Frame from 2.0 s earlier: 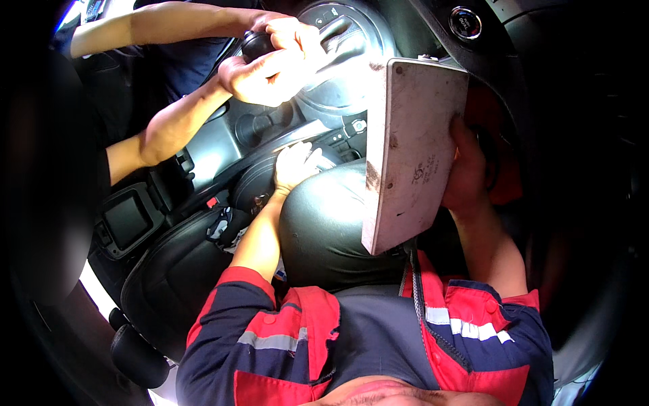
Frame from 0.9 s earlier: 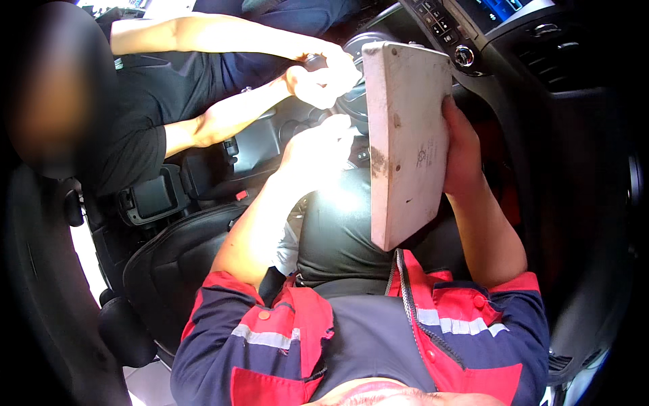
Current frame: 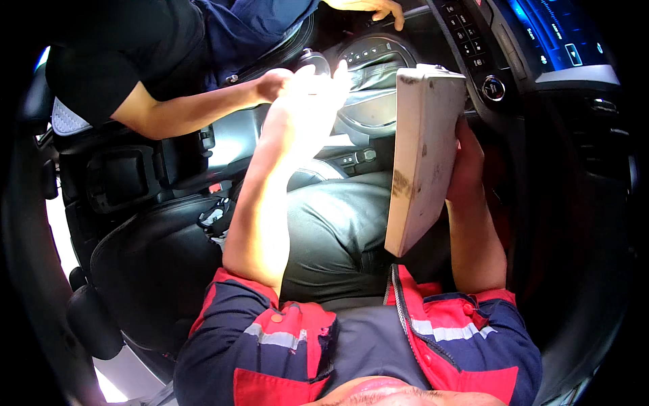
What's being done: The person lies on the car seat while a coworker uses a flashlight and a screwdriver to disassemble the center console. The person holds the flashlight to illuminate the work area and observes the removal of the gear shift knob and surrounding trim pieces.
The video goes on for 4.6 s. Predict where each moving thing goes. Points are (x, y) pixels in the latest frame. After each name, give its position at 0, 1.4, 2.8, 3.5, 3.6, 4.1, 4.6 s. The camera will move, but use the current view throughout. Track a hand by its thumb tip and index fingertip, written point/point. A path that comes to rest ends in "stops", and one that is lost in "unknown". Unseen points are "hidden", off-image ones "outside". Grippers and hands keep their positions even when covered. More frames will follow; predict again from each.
white rectangular LED work light: (424, 154) (419, 158) (413, 149) (411, 163) (427, 163) (426, 163) (432, 132)
left hand: (325, 105)/(342, 76) (374, 217)/(383, 214) (385, 192)/(393, 142) (404, 151)/(403, 140) (418, 151)/(414, 139) (410, 171)/(398, 151) (402, 170)/(396, 150)
right hand: (461, 115)/(422, 107) (464, 119)/(417, 111) (467, 120)/(426, 111) (480, 198)/(479, 203) (482, 200)/(483, 201) (447, 193)/(446, 193) (473, 209)/(476, 204)

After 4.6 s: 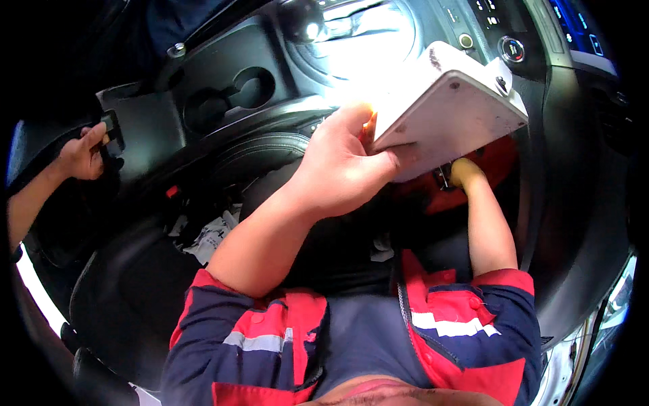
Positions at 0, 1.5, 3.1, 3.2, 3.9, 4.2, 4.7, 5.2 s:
white rectangular LED work light: (446, 114) (365, 125) (391, 153) (383, 148) (364, 145) (373, 161) (393, 188) (422, 170)
green and black handled screwdriver: hidden hidden hidden hidden (464, 156) (446, 152) (453, 154) hidden
left hand: (409, 153)/(400, 127) (359, 169)/(342, 103) (379, 200)/(371, 124) (366, 200)/(367, 118) (331, 178)/(333, 100) (320, 205)/(334, 137) (351, 229)/(352, 193) (376, 223)/(380, 176)
right hand: (450, 180)/(453, 175) (428, 159)/(433, 128) (466, 170)/(466, 140) (467, 170)/(465, 144) (467, 165)/(467, 145) (441, 158)/(452, 131) (445, 155)/(455, 132) (448, 186)/(453, 181)

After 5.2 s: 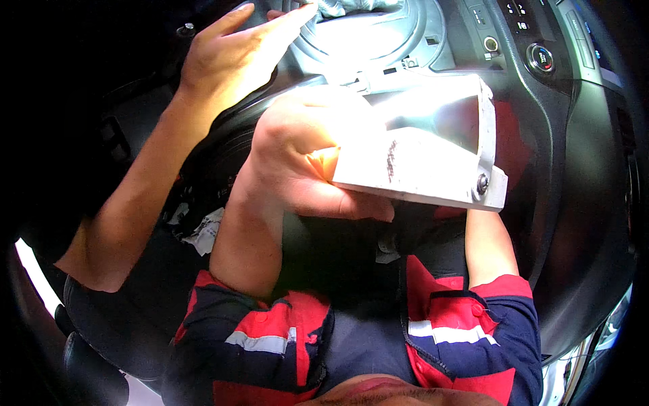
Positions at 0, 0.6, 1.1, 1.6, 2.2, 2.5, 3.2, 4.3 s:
white rectangular LED work light: (424, 144) (412, 57) (384, 46) (380, 53) (373, 66) (364, 68) (431, 146) (430, 144)
left hand: (378, 205)/(379, 153) (410, 96)/(386, 61) (376, 87)/(387, 65) (363, 92)/(380, 77) (390, 99)/(371, 59) (365, 114)/(376, 93) (422, 187)/(397, 149) (410, 165)/(388, 161)
right hand: (444, 164)/(449, 159) (440, 169)/(450, 165) (438, 161)/(448, 160) (440, 155)/(447, 151) (412, 138)/(424, 141) (405, 143)/(410, 113) (424, 158)/(403, 117) (440, 154)/(415, 113)

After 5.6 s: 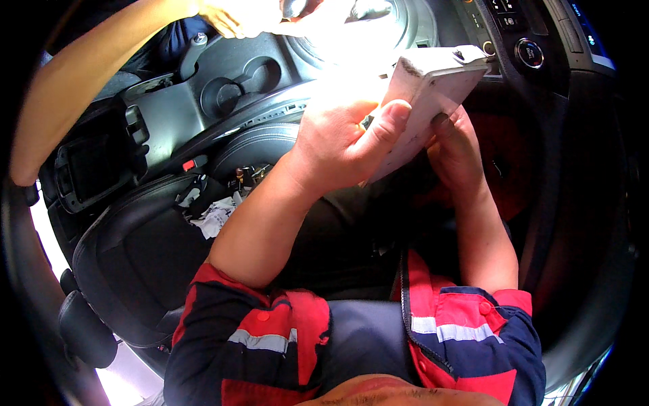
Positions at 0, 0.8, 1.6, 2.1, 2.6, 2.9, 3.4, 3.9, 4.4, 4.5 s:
white rectangular LED work light: (423, 101) (431, 111) (453, 108) (472, 143) (481, 203) (485, 207) (488, 214) stops
left hand: (408, 108)/(390, 121) (419, 119)/(399, 127) (429, 158)/(423, 132) (443, 187)/(447, 163) (439, 233)/(447, 223) (445, 241)/(452, 230) (449, 241)/(458, 232) stops
right hand: (445, 114)/(414, 84) (452, 124)/(422, 92) (487, 121)/(447, 89) (493, 115)/(459, 91) (426, 102)/(414, 107) (428, 107)/(421, 106) (419, 115)/(419, 121) stops

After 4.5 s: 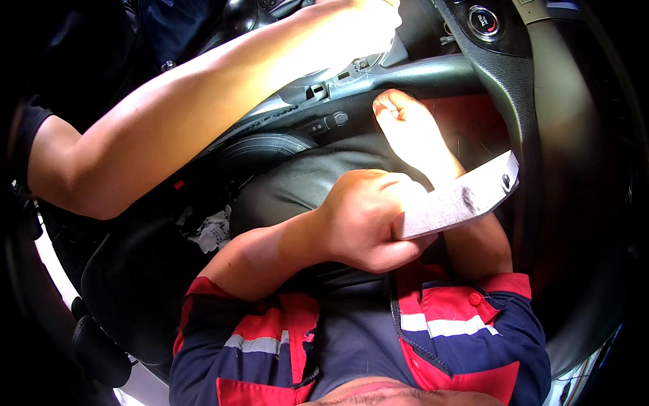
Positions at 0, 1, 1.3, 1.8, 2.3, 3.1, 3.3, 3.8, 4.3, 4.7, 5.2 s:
white rectangular LED work light: (458, 199) (453, 184) (454, 180) (456, 178) (456, 181) (451, 180) (450, 178) (447, 174) stops
left hand: (418, 237)/(424, 223) (421, 225)/(415, 214) (422, 225)/(411, 205) (420, 217)/(417, 205) (422, 225)/(416, 205) (424, 225)/(423, 210) (424, 226)/(423, 211) (421, 222)/(421, 209) (419, 213)/(423, 207) (421, 213)/(426, 207) (419, 215)/(423, 201)

